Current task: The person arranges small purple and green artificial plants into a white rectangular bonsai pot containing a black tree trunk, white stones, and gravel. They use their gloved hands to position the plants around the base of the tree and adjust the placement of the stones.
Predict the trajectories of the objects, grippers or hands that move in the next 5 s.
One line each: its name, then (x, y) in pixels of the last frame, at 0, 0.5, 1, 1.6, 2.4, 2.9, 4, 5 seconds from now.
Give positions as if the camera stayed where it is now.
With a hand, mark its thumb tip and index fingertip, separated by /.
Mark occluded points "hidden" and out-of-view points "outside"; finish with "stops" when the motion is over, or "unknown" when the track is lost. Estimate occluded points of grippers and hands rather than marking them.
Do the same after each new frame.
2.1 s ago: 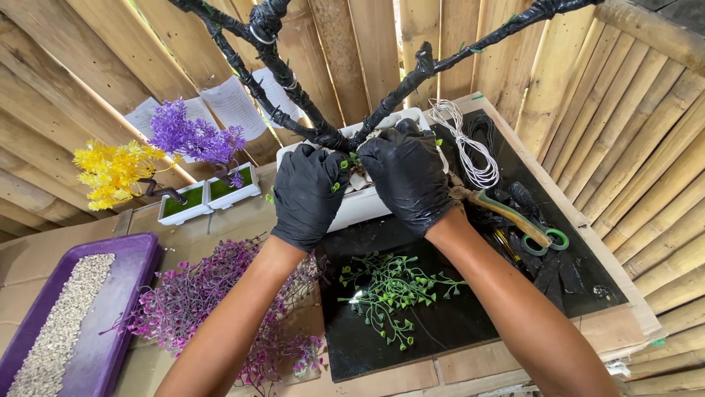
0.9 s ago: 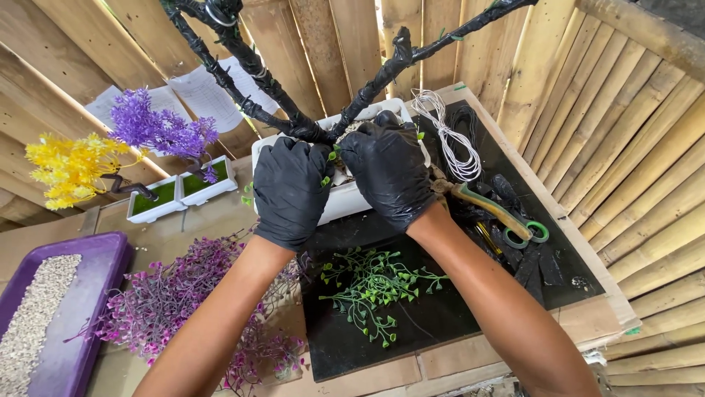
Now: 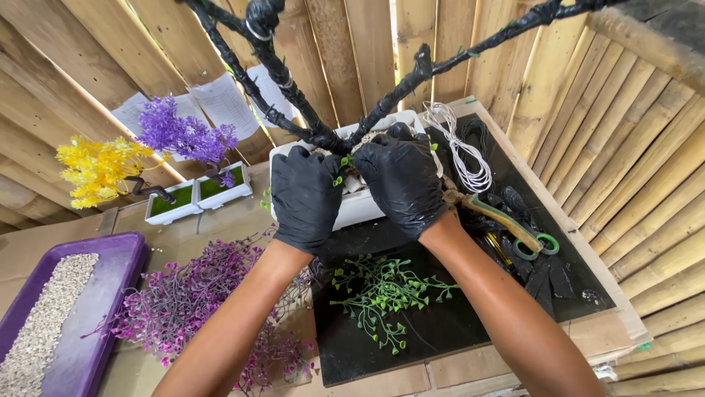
white bonsai pot with black trunk and stones: (351, 182) (351, 182) (351, 182) (351, 182) (351, 182) (351, 182) (339, 178) (328, 179)
green artificial sprig: (339, 173) (343, 170) (317, 179) stops
green artificial sprig: hidden hidden hidden (342, 331) (355, 331) outside (301, 206) (267, 206)
left hand: (340, 180)/(335, 165) (338, 182)/(335, 165) (307, 169)/(291, 177) (353, 334)/(351, 313) (358, 326)/(350, 305) (360, 311)/(363, 306) (289, 214)/(260, 169) (283, 208)/(258, 173)
right hand: (355, 157)/(358, 162) (361, 150)/(363, 154) (370, 167)/(372, 160) (395, 274)/(391, 282) (469, 273)/(463, 267) (356, 325)/(341, 305) (360, 169)/(355, 152) (354, 167)/(351, 153)

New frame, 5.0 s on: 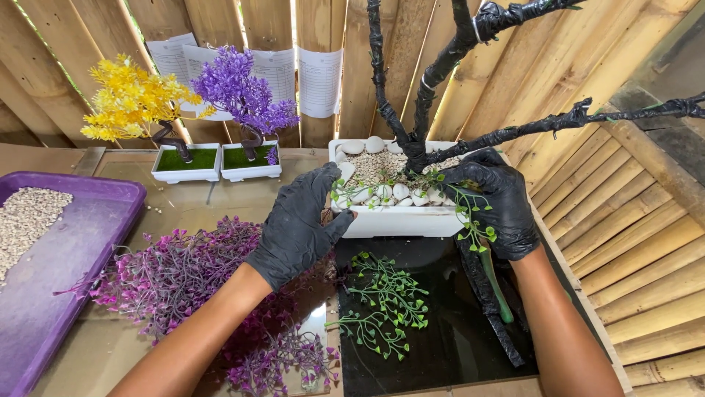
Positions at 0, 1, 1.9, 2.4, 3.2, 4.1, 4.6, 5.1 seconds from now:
white bonsai pot with black trunk and stones: (399, 190) (398, 190) (421, 204) (421, 204) (399, 199) stops
green artificial sprig: (463, 210) (452, 214) (591, 280) stops
green artificial sprig: hidden hidden hidden hidden hidden (385, 348) (380, 355) (330, 296)
green artificial sprig: (389, 286) (389, 286) (389, 286) (389, 286) (389, 286) (439, 307) (428, 316) (444, 322)
left hand: (357, 207)/(333, 163) (359, 221)/(335, 167) (333, 258)/(336, 192) (344, 128)/(344, 120) (339, 196)/(338, 164) (360, 346)/(378, 325) (342, 310)/(346, 326) (352, 311)/(369, 284)
right hand: (437, 185)/(441, 172) (440, 186)/(435, 166) (418, 345)/(407, 332) (453, 254)/(469, 226) (452, 204)/(457, 195) (463, 326)/(456, 308) (441, 335)/(434, 320) (392, 318)/(389, 310)

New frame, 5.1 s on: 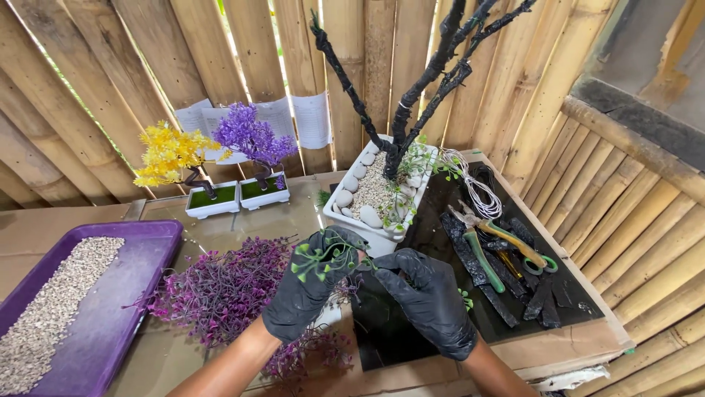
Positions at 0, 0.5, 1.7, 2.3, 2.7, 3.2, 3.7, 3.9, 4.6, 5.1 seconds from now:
green artificial sprig: (328, 258) (327, 249) (378, 174) (385, 172) (383, 173) (384, 175) (384, 173) (383, 180) (378, 205) (378, 205)
left hand: (343, 261)/(357, 247) (322, 275)/(298, 205) (371, 164)/(367, 165) (389, 161)/(376, 150) (385, 170)/(376, 165) (387, 169)/(377, 160) (386, 167)/(380, 158) (363, 169)/(361, 157) (326, 206)/(330, 213) (376, 245)/(378, 259)
right hand: (379, 272)/(375, 266) (390, 245)/(383, 251) (423, 202)/(422, 199) (417, 207)/(419, 201) (418, 208)/(419, 202) (417, 210)/(418, 202) (417, 210)/(417, 203) (423, 207)/(425, 201) (427, 211)/(418, 205) (429, 206)/(425, 190)

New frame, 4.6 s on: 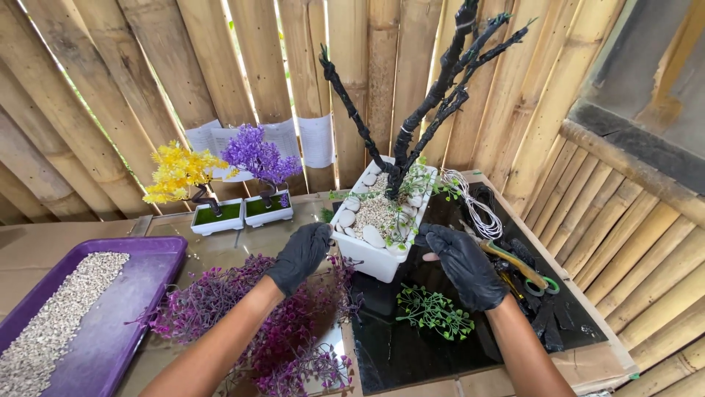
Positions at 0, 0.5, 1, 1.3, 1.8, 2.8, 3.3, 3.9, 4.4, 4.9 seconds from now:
green artificial sprig: hidden hidden hidden hidden (416, 308) (367, 271) (393, 282) (341, 239) (314, 226) hidden
green artificial sprig: (435, 312) (435, 312) (435, 312) (435, 312) (427, 313) (412, 313) (416, 320) stops
left hand: (327, 225)/(331, 232) (376, 264)/(379, 278) (412, 275)/(410, 290) (330, 264)/(318, 283) (399, 331)/(396, 315) (343, 292)/(342, 294) (364, 303)/(368, 296) (358, 266)/(365, 257) (350, 227)/(349, 215) (351, 244)/(342, 239)
right hand: (427, 231)/(418, 225) (429, 226)/(425, 210) (450, 225)/(448, 204) (450, 301)/(448, 298) (438, 307)/(429, 297) (434, 304)/(429, 291) (379, 293)/(373, 277) (353, 257)/(346, 233) (372, 244)/(368, 231) (351, 251)/(353, 237)

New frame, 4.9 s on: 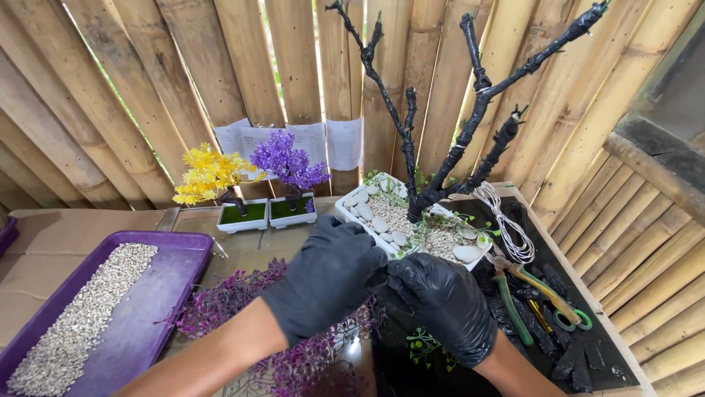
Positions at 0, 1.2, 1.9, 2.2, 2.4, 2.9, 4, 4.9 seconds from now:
left hand: (383, 277)/(373, 271) (385, 206)/(393, 213) (387, 209)/(386, 217) stops
right hand: (383, 285)/(386, 272) (456, 264)/(447, 248) (455, 268)/(444, 254) stops

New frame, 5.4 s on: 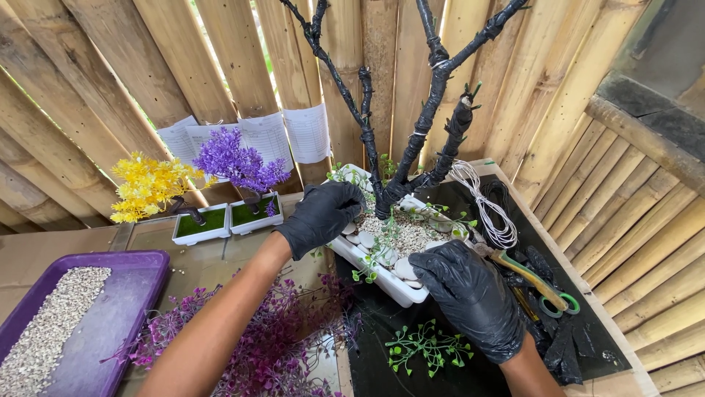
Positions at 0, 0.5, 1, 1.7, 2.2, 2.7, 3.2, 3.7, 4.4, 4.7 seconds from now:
green artificial sprig: (362, 198) (363, 198) (364, 198) (368, 197) (371, 200) (358, 204) (347, 207) (285, 250) stops
left hand: (355, 203)/(356, 214) (355, 204)/(357, 215) (359, 203)/(351, 216) (364, 201)/(359, 212) (359, 205)/(361, 201) (340, 209)/(346, 194) (344, 213)/(348, 195) (306, 231)/(291, 202) (289, 234)/(307, 217) (291, 272)/(308, 246)
right hand: (427, 271)/(414, 258) (430, 272)/(414, 259) (428, 272)/(414, 259) (427, 271)/(413, 258) (427, 272)/(413, 259) (429, 272)/(414, 257) (430, 272)/(416, 256) (428, 274)/(433, 254) (452, 276)/(461, 254) (473, 260)/(465, 237)

